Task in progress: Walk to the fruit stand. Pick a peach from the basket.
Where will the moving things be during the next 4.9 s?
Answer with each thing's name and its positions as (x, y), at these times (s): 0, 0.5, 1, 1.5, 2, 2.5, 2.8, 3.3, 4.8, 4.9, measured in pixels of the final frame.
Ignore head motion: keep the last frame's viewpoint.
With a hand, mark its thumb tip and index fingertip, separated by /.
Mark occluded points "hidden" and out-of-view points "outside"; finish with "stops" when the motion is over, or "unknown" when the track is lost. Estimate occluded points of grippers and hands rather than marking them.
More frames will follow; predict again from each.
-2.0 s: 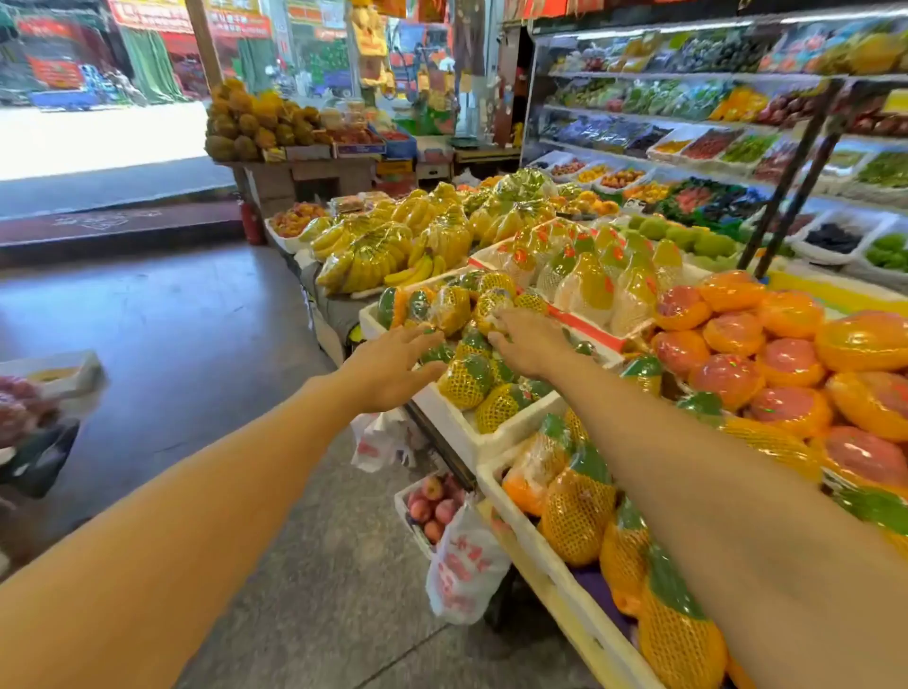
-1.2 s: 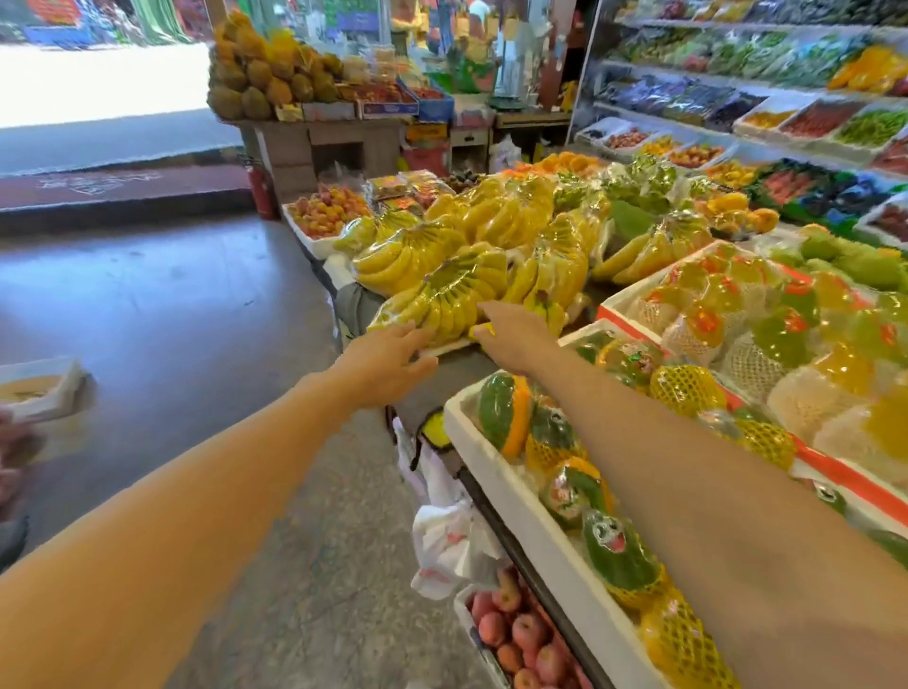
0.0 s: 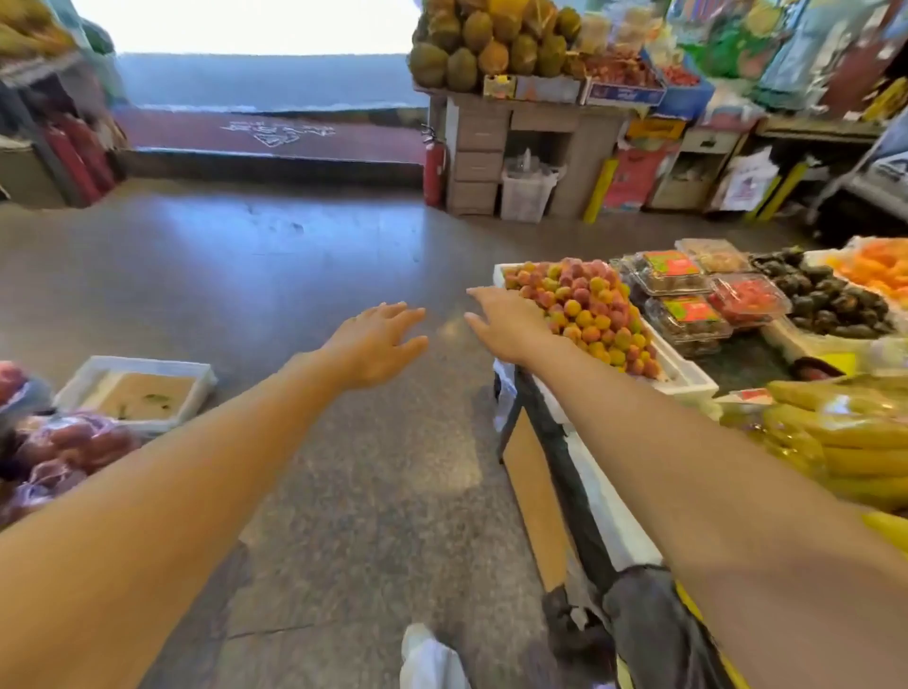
left hand: (426, 338)/(423, 304) (316, 196)/(313, 182) (221, 132)/(218, 123) (147, 102)/(138, 96) (2, 109)/outside outside outside outside outside outside
right hand: (465, 312)/(471, 288) (346, 192)/(349, 181) (243, 129)/(246, 123) (165, 99)/(164, 95) (20, 98)/(10, 95) outside outside outside outside outside

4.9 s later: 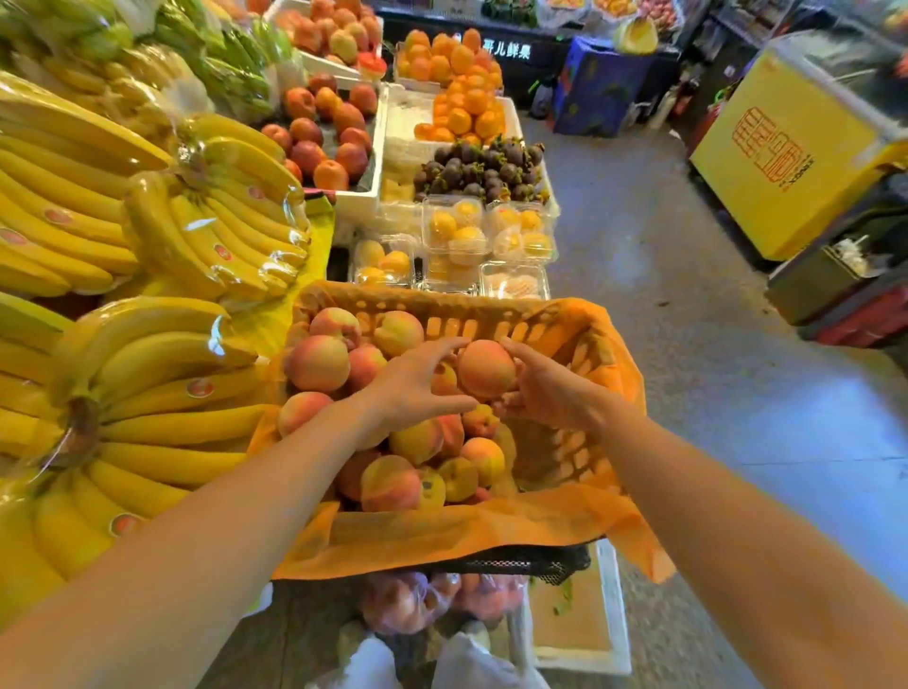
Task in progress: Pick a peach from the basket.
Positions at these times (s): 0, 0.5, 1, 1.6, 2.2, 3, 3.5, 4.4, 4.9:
orange-pink peach: (485, 369) (439, 339) (531, 422) (519, 426) stops
red and green peach: (416, 438) (416, 438) (416, 438) (416, 438) (413, 431) (449, 398) (385, 369) (461, 368) (470, 380)
yellow and pink peach: (390, 483) (390, 483) (390, 483) (390, 483) (390, 483) (390, 483) (389, 479) (532, 392) (539, 467)
left hand: (479, 399)/(469, 339) (466, 356)/(441, 325) (424, 349)/(425, 321) (385, 335)/(374, 321) (344, 375)/(343, 336) (469, 426)/(454, 359) (403, 379)/(390, 334) (474, 353)/(471, 353) (484, 371)/(479, 375)
right hand: (493, 342)/(473, 368) (454, 328)/(435, 348) (524, 421)/(533, 407) (493, 395)/(501, 388) (407, 455)/(402, 406) (451, 363)/(441, 421) (370, 488)/(386, 445) (528, 399)/(521, 375) (547, 485)/(536, 451)

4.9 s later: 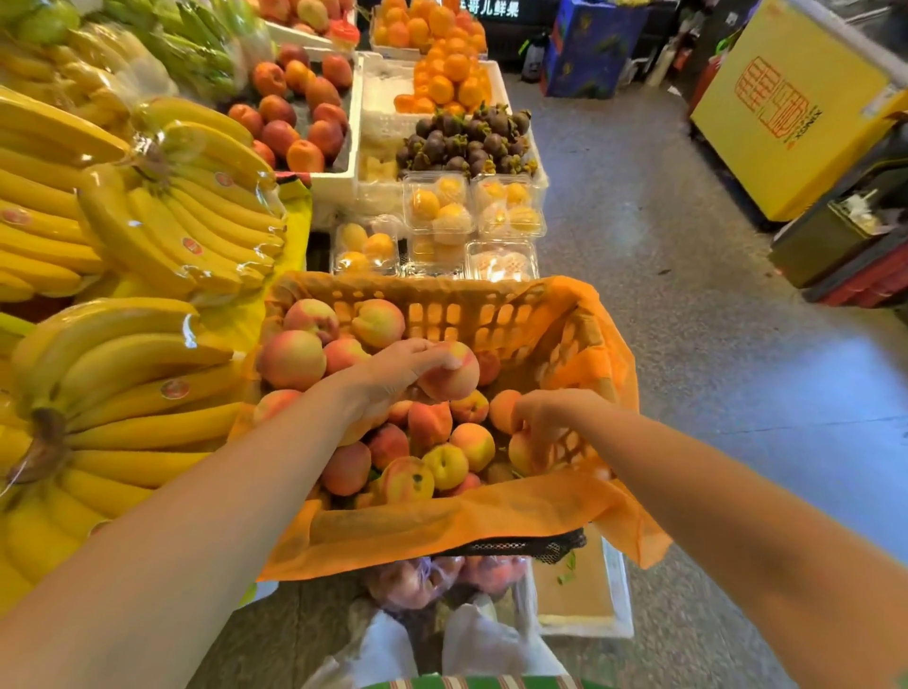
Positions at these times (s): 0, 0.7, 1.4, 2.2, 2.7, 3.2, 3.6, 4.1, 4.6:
red and green peach: (448, 371) (460, 381) (526, 385) (526, 372) stops
yellow-green blushed peach: (377, 322) (377, 322) (377, 322) (381, 321) (376, 322) (382, 323) (401, 316) (453, 346) (475, 411)
left hand: (462, 361)/(460, 364) (472, 370)/(472, 373) (436, 359)/(439, 335) (392, 329)/(404, 315) (373, 321)/(387, 304) (336, 313)/(346, 281) (378, 332)/(388, 284) (446, 361)/(444, 325) (366, 427)/(366, 385)
right hand: (534, 471)/(525, 437) (506, 404)/(494, 388) (523, 394)/(509, 360) (521, 360)/(520, 348) (464, 352)/(460, 347) (355, 317)/(406, 321) (404, 290)/(400, 331) (444, 325)/(439, 342) (458, 395)/(460, 401)

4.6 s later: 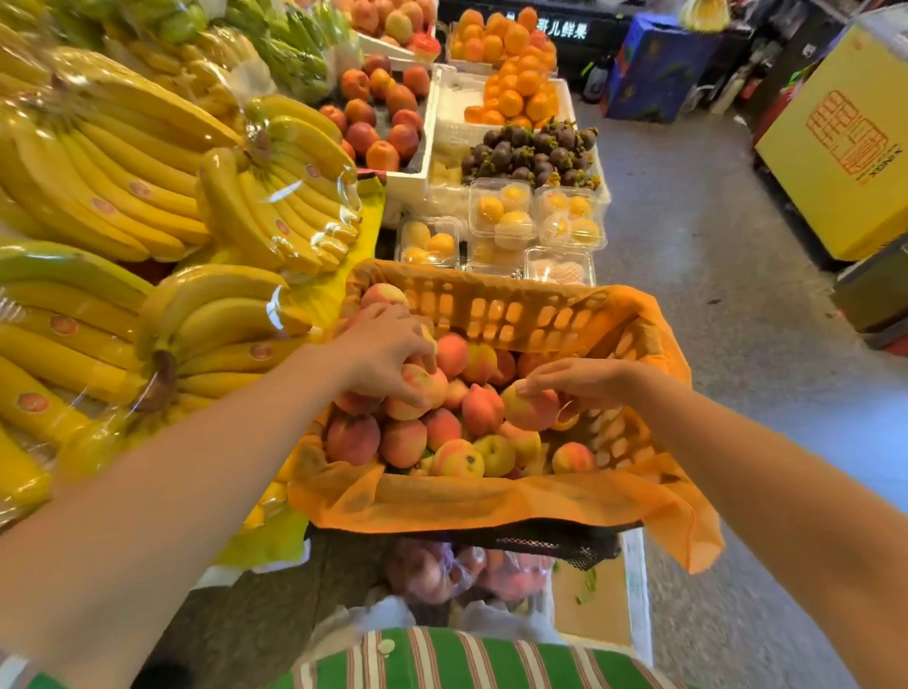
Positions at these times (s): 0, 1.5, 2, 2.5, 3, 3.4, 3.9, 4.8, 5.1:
yellow-green blushed peach: (531, 405) hidden (590, 422) stops
pink and pale green peach: (409, 393) (421, 386) (494, 351) (536, 389) (563, 453) (548, 460) (570, 466) stops
large pink and cream peach: hidden (372, 334) (364, 335) (364, 335) (364, 335) (364, 335) (364, 335) (369, 337) (384, 318)
left hand: (432, 405)/(432, 367) (385, 354)/(371, 308) (480, 365)/(476, 307) (559, 397)/(547, 366) (583, 458)/(567, 412) (559, 471)/(564, 436) (517, 361)/(519, 353) (377, 356)/(356, 301) (396, 387)/(351, 303)
right hand: (517, 387)/(515, 394) (413, 409)/(407, 361) (500, 315)/(468, 368) (595, 339)/(587, 331) (656, 371)/(645, 348) (645, 391)/(640, 352) (592, 329)/(593, 305) (371, 364)/(360, 307) (378, 347)/(386, 293)

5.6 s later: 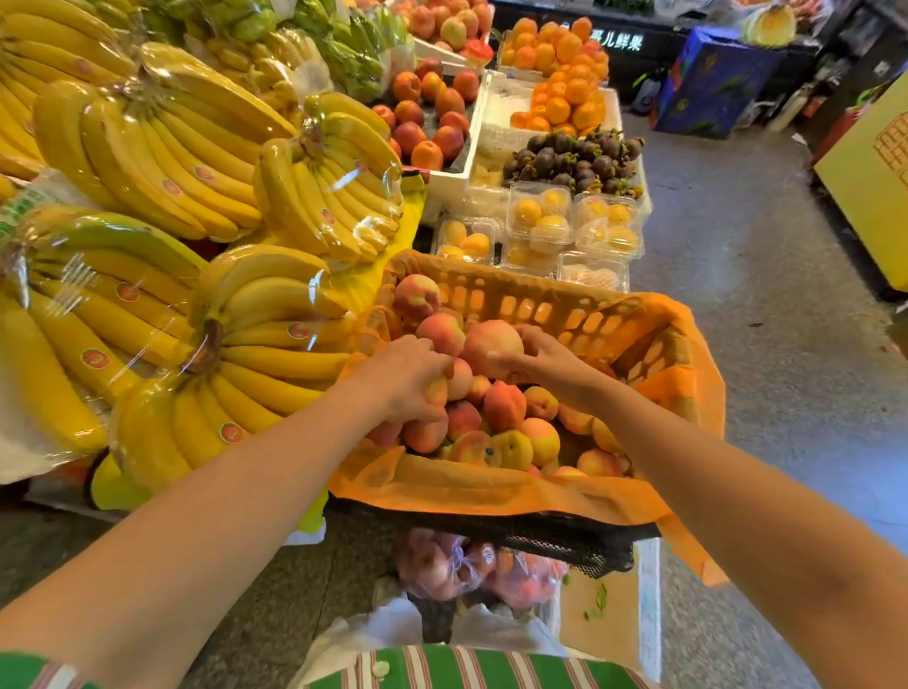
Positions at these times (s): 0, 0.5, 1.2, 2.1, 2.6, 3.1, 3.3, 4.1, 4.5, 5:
yellow peach with dark spots: (475, 452) (475, 452) (475, 452) (475, 452) (475, 452) (475, 452) (475, 452) (475, 452) (472, 450) (494, 432)
large pink and cream peach: (492, 348) (573, 392) (612, 432) (582, 445) stops
dark red peach: (430, 392) (498, 372) (525, 393) (556, 378) (585, 402) hidden hidden hidden hidden hidden
red creased peach: (505, 405) (505, 405) (505, 405) (505, 405) (505, 405) (506, 405) (504, 405) (470, 364) (448, 377) (448, 377)
left hand: (451, 404)/(449, 361) (497, 351)/(502, 362) (538, 377)/(530, 371) (565, 361)/(561, 368) (503, 335)/(506, 338) (457, 357)/(464, 319) (455, 358)/(465, 318) (491, 394)/(483, 338) (470, 405)/(463, 349) (469, 405)/(461, 351)
right hand: (485, 356)/(493, 336) (589, 360)/(559, 389) (610, 444)/(589, 409) (554, 372)/(542, 352) (578, 407)/(572, 379) (502, 390)/(511, 377) (490, 402)/(505, 386) (499, 378)/(493, 397) (461, 446)/(474, 427) (488, 413)/(484, 412)

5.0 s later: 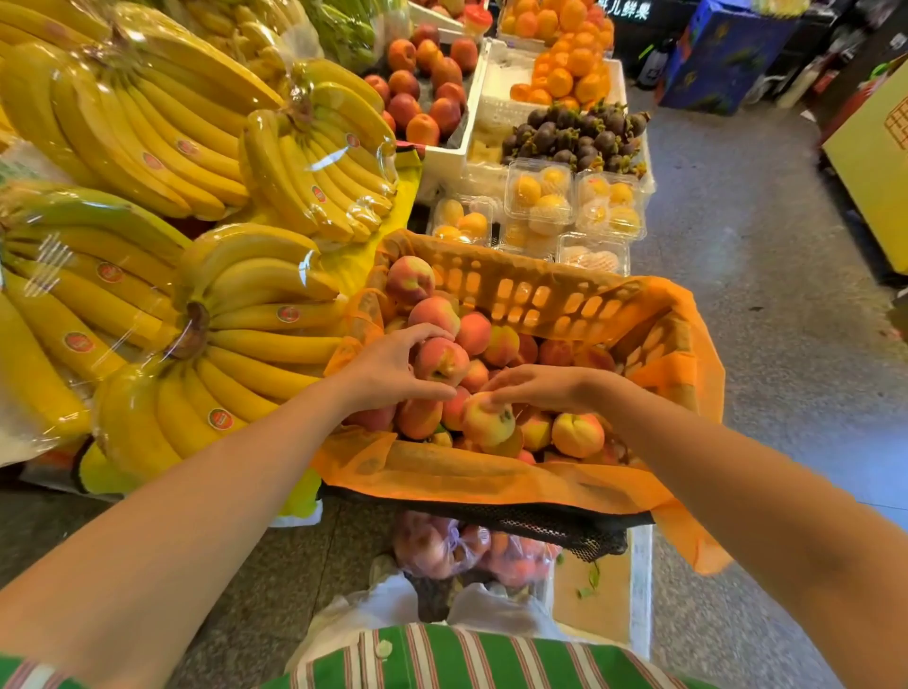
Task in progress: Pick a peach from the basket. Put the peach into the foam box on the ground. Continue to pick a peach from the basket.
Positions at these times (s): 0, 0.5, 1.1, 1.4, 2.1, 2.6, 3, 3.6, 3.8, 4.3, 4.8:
yellow peach with dark spots: (488, 419) (614, 380) outside outside (662, 609) (604, 590) stops
red creased peach: (441, 364) (538, 377) (834, 664) outside (632, 594) (581, 578) (589, 593) stops
left hand: (462, 392)/(456, 336) (565, 402)/(536, 345) outside/(783, 593) outside/(805, 651) (651, 618)/(628, 588) (591, 597)/(582, 572) (596, 595)/(587, 568) (769, 618)/(775, 622) (850, 608)/(866, 615) (706, 488)/(682, 461) (569, 478)/(571, 474)
right hand: (482, 400)/(479, 398) (627, 353)/(588, 358) outside/(860, 601) outside/(866, 687) (668, 606)/(666, 605) (607, 583)/(610, 583) (615, 590)/(621, 590) (788, 615)/(783, 621) (878, 596)/(858, 593) (741, 476)/(717, 446) (627, 458)/(652, 482)

